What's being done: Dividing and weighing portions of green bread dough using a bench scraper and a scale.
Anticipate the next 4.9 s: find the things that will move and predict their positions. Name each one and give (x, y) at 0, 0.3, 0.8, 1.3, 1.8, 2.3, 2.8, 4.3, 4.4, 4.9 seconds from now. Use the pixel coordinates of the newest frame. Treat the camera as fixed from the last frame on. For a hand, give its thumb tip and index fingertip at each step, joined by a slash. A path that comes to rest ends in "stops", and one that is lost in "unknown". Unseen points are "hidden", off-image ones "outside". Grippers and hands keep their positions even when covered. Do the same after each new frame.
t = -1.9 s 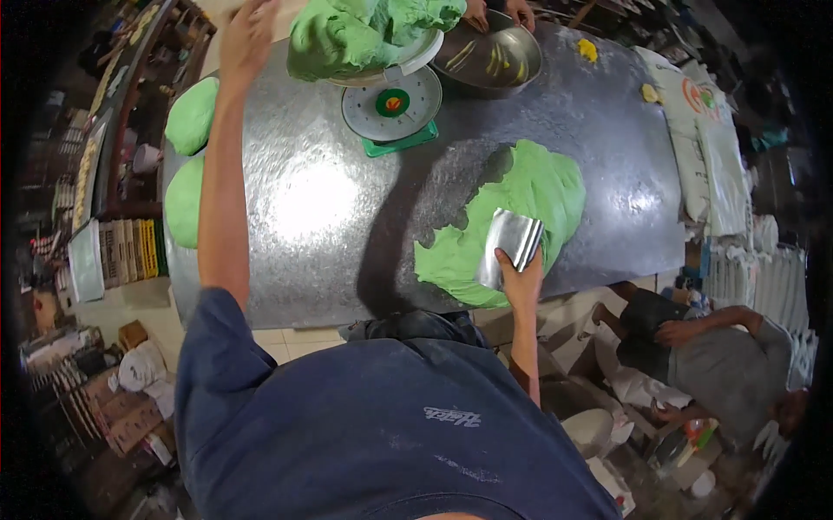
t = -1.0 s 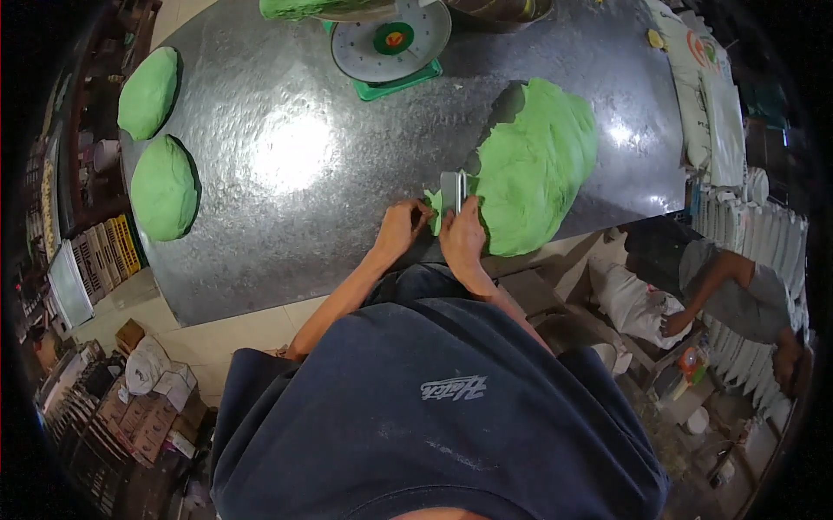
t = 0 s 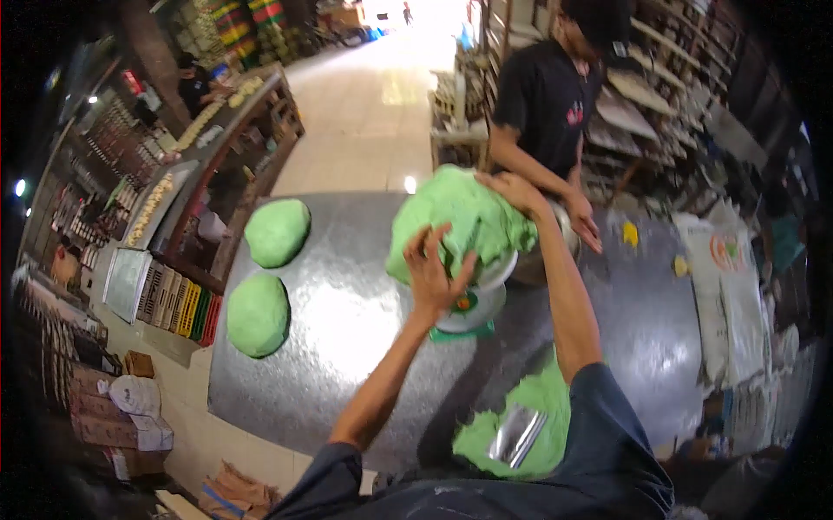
large green dough portion: (461, 227) (368, 255) (330, 399) (331, 379) (297, 358) (381, 418) (307, 401) (341, 414) (330, 405) (324, 387)
left hand: (474, 258)/(446, 227) (420, 294)/(397, 279) (304, 388)/(292, 384) (328, 354)/(316, 344) (303, 369)/(310, 355) (355, 426)/(363, 416) (287, 401)/(272, 385) (297, 411)/(302, 409) (287, 420)/(295, 416) (278, 370)/(302, 366)
right hand: (484, 180)/(502, 183) (318, 303)/(332, 249) (347, 368)/(371, 342) (326, 359)/(345, 327) (314, 384)/(327, 350) (403, 407)/(395, 390) (331, 393)/(365, 369) (384, 373)/(386, 374) (400, 377)/(404, 370) (365, 349)/(353, 354)

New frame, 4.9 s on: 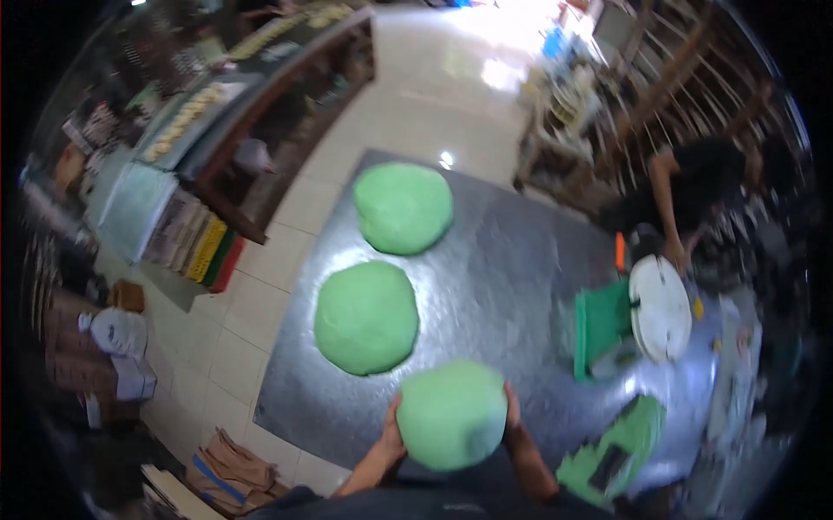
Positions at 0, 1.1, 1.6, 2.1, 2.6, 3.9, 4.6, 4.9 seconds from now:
steel bench scraper: (608, 468) (608, 468) (594, 453) (586, 454) (637, 432) (655, 468) (611, 476) (578, 482)
large green dough portion: (450, 415) (523, 251) stops
large green dough portion: hidden hidden hidden hidden hidden (613, 485) (568, 485) (551, 480)
ragged green dough mass: (617, 451) (617, 451) (617, 451) (617, 451) (612, 454) (644, 438) stops
left hand: (399, 393)/(424, 386) (494, 346)/(488, 319) (564, 420)/(558, 405) (609, 409)/(604, 394) (613, 448)/(607, 424) (603, 484)/(610, 461) (527, 482)/(525, 468) (525, 478)/(508, 467)
right hand: (510, 381)/(484, 380) (629, 444)/(642, 447) (580, 456)/(605, 445) (581, 455)/(597, 444) (632, 434)/(639, 423) (641, 471)/(650, 467) (605, 483)/(615, 478) (572, 492)/(587, 482)

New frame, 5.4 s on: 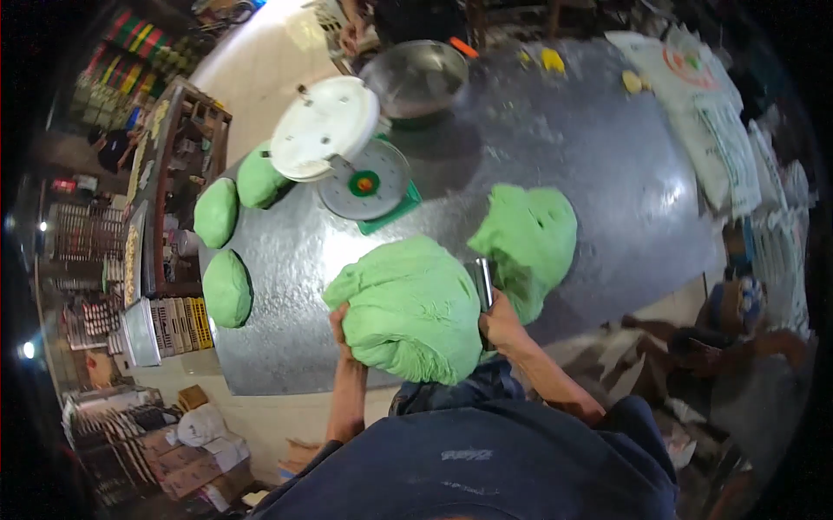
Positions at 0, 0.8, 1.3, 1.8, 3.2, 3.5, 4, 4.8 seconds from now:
steel bench scraper: (482, 283) (424, 121) (568, 265) (518, 317) (578, 300) (535, 236) (384, 185) (253, 150)
large green dough portion: (407, 309) (332, 126) stops
left hand: (335, 299)/(356, 274) (276, 148)/(295, 140) (291, 221)/(297, 211) (506, 336)/(491, 319) (395, 301)/(394, 300) (388, 261)/(376, 261) (290, 170)/(263, 170) (273, 161)/(269, 151)
right hand: (469, 308)/(469, 286) (426, 128)/(438, 117) (569, 261)/(583, 253) (537, 327)/(535, 306) (579, 293)/(596, 283) (537, 234)/(555, 216) (397, 185)/(423, 149) (284, 151)/(291, 127)

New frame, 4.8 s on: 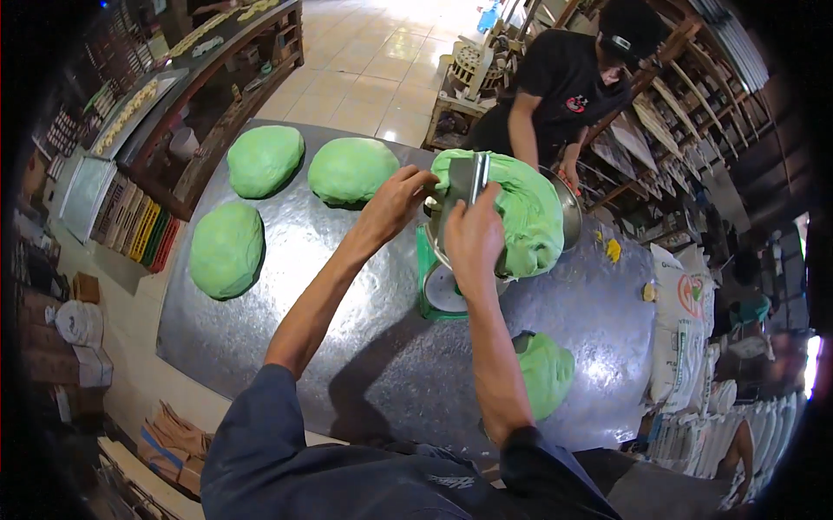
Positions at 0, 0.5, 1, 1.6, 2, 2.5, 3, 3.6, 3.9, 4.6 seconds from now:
steel bench scraper: (465, 188) (385, 325) (573, 384) (545, 379) stops
large green dough portion: (512, 212) (512, 212) (512, 212) (512, 212) (512, 212) (506, 194) (350, 328) (297, 332) (296, 324) (319, 339)
tiny green dough scrap: hidden (309, 329) (309, 329) (309, 329) (451, 347) hidden hidden (440, 411) stops
left hand: (429, 191)/(435, 180) (407, 193)/(400, 174) (511, 396)/(506, 385) (351, 317)/(335, 305) (447, 371)/(442, 341) (452, 407)/(456, 381) (317, 337)/(319, 300) (301, 337)/(271, 314) (290, 300)/(271, 279) (327, 387)/(314, 357)
right hand: (465, 205)/(489, 192) (396, 328)/(416, 298) (568, 380)/(578, 372) (586, 307)/(592, 303) (594, 237)/(595, 233) (528, 152)/(526, 155) (312, 323)/(340, 290) (303, 337)/(318, 311) (289, 306)/(311, 268) (342, 389)/(362, 359)

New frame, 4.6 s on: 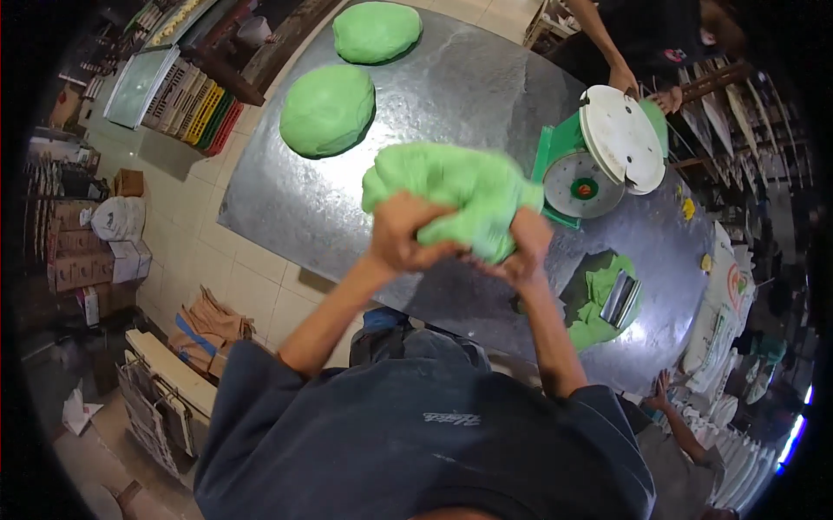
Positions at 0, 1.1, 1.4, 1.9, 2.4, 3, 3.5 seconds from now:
large green dough portion: (452, 198) (350, 227) (352, 213) (393, 290) (367, 219) (417, 126) (464, 55)
left hand: (459, 247)/(447, 214) (350, 195)/(328, 169) (361, 173)/(359, 163) (391, 308)/(383, 303) (299, 227)/(303, 225) (355, 78)/(388, 82) (460, 191)/(457, 175)
right hand: (464, 256)/(492, 225) (346, 207)/(386, 175) (342, 198)/(359, 164) (387, 334)/(396, 310) (432, 213)/(438, 216) (487, 103)/(479, 105) (482, 232)/(488, 238)

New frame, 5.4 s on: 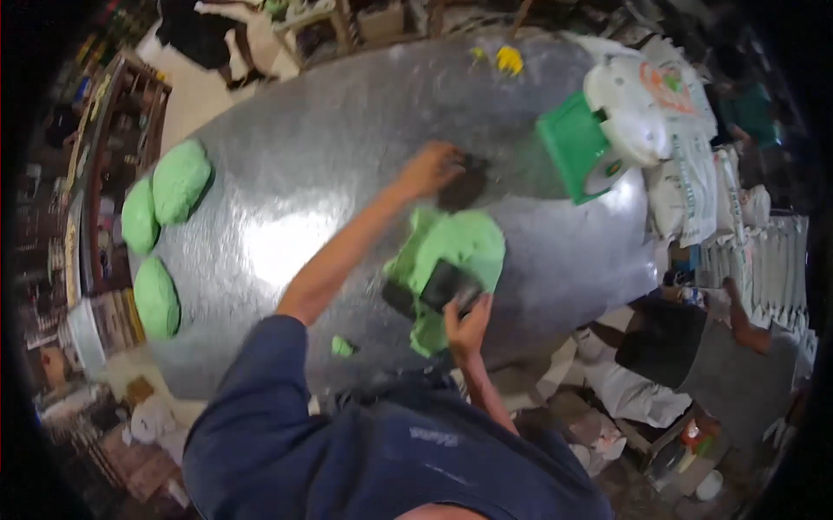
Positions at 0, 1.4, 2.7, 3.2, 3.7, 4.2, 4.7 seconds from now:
steel bench scraper: (450, 286) (416, 228) (433, 332) (402, 322) (448, 360) (350, 339) (453, 301)
small green dough ball: hidden (391, 272) (417, 335) (341, 330) (388, 362) (335, 367) (336, 345)
left hand: (463, 174)/(464, 153) (382, 282)/(375, 267) (423, 334)/(403, 323) (316, 320)/(313, 320) (396, 366)/(378, 357) (324, 359)/(315, 350) (340, 341)/(328, 333)
right hand: (457, 297)/(477, 284) (413, 229)/(434, 214) (449, 339)/(453, 321) (400, 322)/(418, 294) (454, 363)/(466, 350) (356, 344)/(378, 327) (452, 299)/(482, 276)

